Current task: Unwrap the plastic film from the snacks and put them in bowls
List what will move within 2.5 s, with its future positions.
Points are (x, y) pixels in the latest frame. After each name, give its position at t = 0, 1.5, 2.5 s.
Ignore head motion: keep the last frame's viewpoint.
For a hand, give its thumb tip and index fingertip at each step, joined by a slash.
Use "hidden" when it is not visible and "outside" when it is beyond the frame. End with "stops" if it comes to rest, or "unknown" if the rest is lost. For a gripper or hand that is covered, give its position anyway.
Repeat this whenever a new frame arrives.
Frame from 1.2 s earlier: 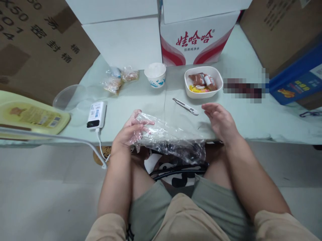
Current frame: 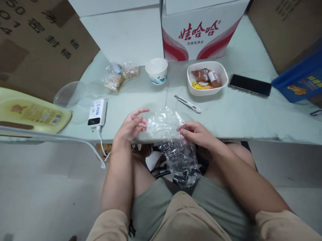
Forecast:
clear plastic film: (174, 142) (171, 128) (177, 124)
left hand: (147, 116)/(151, 111) (165, 122)/(156, 106) (167, 129)/(163, 125)
right hand: (177, 132)/(177, 132) (181, 126)/(183, 108) (188, 117)/(188, 107)

